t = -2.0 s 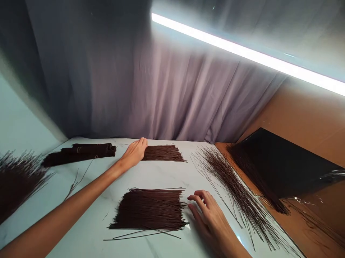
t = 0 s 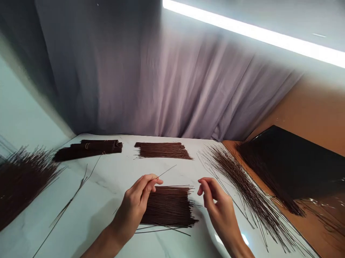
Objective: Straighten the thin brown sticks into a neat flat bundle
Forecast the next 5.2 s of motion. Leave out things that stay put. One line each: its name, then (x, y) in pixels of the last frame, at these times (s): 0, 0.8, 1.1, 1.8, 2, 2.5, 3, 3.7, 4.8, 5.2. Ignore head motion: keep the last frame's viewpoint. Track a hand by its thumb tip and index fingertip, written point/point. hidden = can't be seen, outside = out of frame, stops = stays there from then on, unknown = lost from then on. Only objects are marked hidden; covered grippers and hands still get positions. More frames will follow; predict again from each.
few thin brown sticks: (161, 176) (156, 179) (158, 178) (159, 180) (161, 183) (161, 187) (162, 187) (158, 187) (152, 194) (157, 190)
left hand: (154, 181)/(160, 182) (160, 175)/(161, 188) (160, 177)/(162, 188) (162, 178)/(163, 190) (164, 184)/(164, 197) (165, 186)/(164, 200) (167, 189)/(164, 203) (163, 185)/(162, 200) (167, 194)/(161, 201) (166, 196)/(161, 201)
right hand: (201, 184)/(198, 188) (182, 202)/(176, 199) (181, 201)/(176, 198) (179, 204)/(174, 201) (179, 197)/(176, 202) (181, 209)/(178, 216) (182, 204)/(179, 211) (176, 201)/(173, 208) (189, 180)/(184, 181) (167, 176)/(163, 175)

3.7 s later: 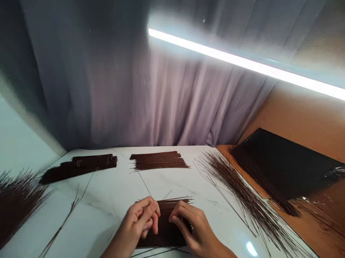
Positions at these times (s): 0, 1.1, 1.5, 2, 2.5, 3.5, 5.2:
few thin brown sticks: (155, 202) (149, 210) (154, 205) (156, 204) (160, 208) (160, 225) hidden
left hand: (160, 199)/(160, 215) (164, 208)/(159, 216) (164, 210)/(159, 217) (161, 206)/(157, 214) (164, 209)/(159, 218) (149, 189)/(147, 189) (160, 161)/(160, 155)
right hand: (174, 215)/(172, 223) (186, 190)/(181, 192) (164, 189)/(160, 187) (186, 189)/(182, 181) (191, 183)/(191, 191) (158, 226)/(162, 239) (182, 213)/(178, 204)

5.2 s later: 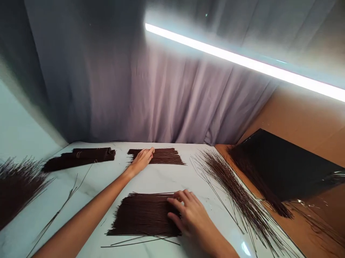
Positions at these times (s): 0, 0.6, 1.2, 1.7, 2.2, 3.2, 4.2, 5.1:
few thin bent brown sticks: hidden hidden hidden (153, 188) (140, 187) (139, 189) (144, 183) (144, 183)
single thin curved brown stick: hidden hidden hidden (189, 176) (154, 182) (151, 168) (159, 169) (159, 169)
left hand: (156, 158)/(157, 152) (149, 161)/(154, 165) (162, 204)/(163, 214) (152, 190)/(154, 198) (142, 186)/(142, 196) (138, 188)/(140, 198) (145, 183)/(144, 194) (145, 182)/(145, 192)
right hand: (172, 207)/(169, 199) (176, 201)/(172, 206) (175, 204)/(174, 194) (194, 188)/(192, 186) (175, 197)/(173, 198) (173, 167)/(171, 170) (161, 203)/(161, 208) (161, 203)/(161, 210)

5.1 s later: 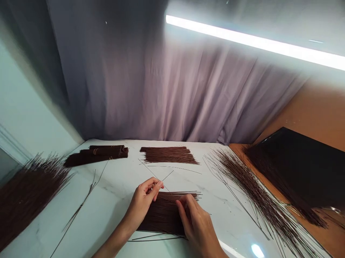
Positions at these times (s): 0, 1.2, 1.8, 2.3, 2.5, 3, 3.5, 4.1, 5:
few thin bent brown sticks: (162, 181) (163, 182) (165, 185) (166, 186) (168, 192) (171, 198) (170, 188) (170, 195) (163, 194)
left hand: (163, 180)/(163, 191) (164, 182)/(162, 194) (166, 184)/(166, 195) (167, 185)/(166, 196) (172, 195)/(172, 207) (174, 196)/(173, 212) (174, 188)/(176, 199) (177, 194)/(176, 203) (173, 195)/(167, 203)
right hand: (180, 202)/(180, 209) (180, 204)/(176, 205) (180, 205)/(176, 210) (180, 207)/(177, 212) (182, 197)/(181, 207) (181, 213)/(183, 222) (185, 204)/(186, 214) (185, 202)/(188, 210) (198, 174)/(192, 174)

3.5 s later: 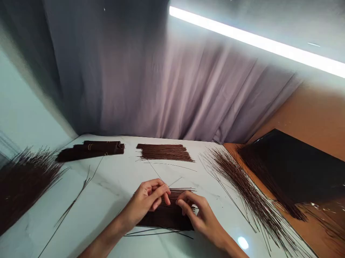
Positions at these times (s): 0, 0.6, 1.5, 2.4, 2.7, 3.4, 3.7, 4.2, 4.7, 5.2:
small bunch of pale and brown strips: (73, 202) (73, 202) (73, 202) (73, 202) (73, 202) (73, 201) (129, 204) (157, 212) stops
few thin bent brown sticks: (165, 185) (165, 191) (158, 190) (162, 188) (162, 185) (161, 210) (160, 215) (161, 218) stops
left hand: (169, 185)/(171, 195) (172, 190)/(171, 199) (168, 191)/(162, 199) (166, 188)/(162, 195) (166, 181)/(164, 190) (75, 197)/(77, 193) (131, 194)/(129, 188) (157, 200)/(155, 193) (157, 200)/(154, 195) (156, 198)/(153, 196)
right hand: (179, 200)/(180, 210) (180, 198)/(182, 205) (193, 171)/(188, 171) (191, 176)/(185, 167) (160, 213)/(158, 211) (160, 212)/(161, 224) (158, 218)/(158, 229) (161, 222)/(160, 233) (160, 226)/(158, 236) (161, 224)/(158, 234)

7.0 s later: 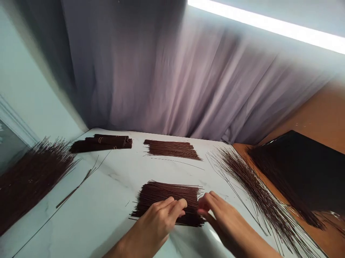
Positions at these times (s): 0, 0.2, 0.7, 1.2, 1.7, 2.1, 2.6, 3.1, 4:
single thin curved brown stick: (178, 162) (178, 162) (176, 161) (168, 175) (161, 175) stops
left hand: (178, 213)/(193, 215) (175, 210)/(184, 213) (174, 203)/(186, 196) (168, 183)/(170, 187) (167, 174)/(157, 178) (169, 176)/(163, 182) (169, 176)/(166, 184) (170, 177)/(168, 185) (169, 179)/(168, 189)
right hand: (202, 207)/(202, 213) (199, 178)/(199, 178) (187, 165)/(188, 161) (203, 184)/(200, 190) (187, 199)/(184, 199) (187, 200)/(181, 201) (187, 202)/(181, 204) stops

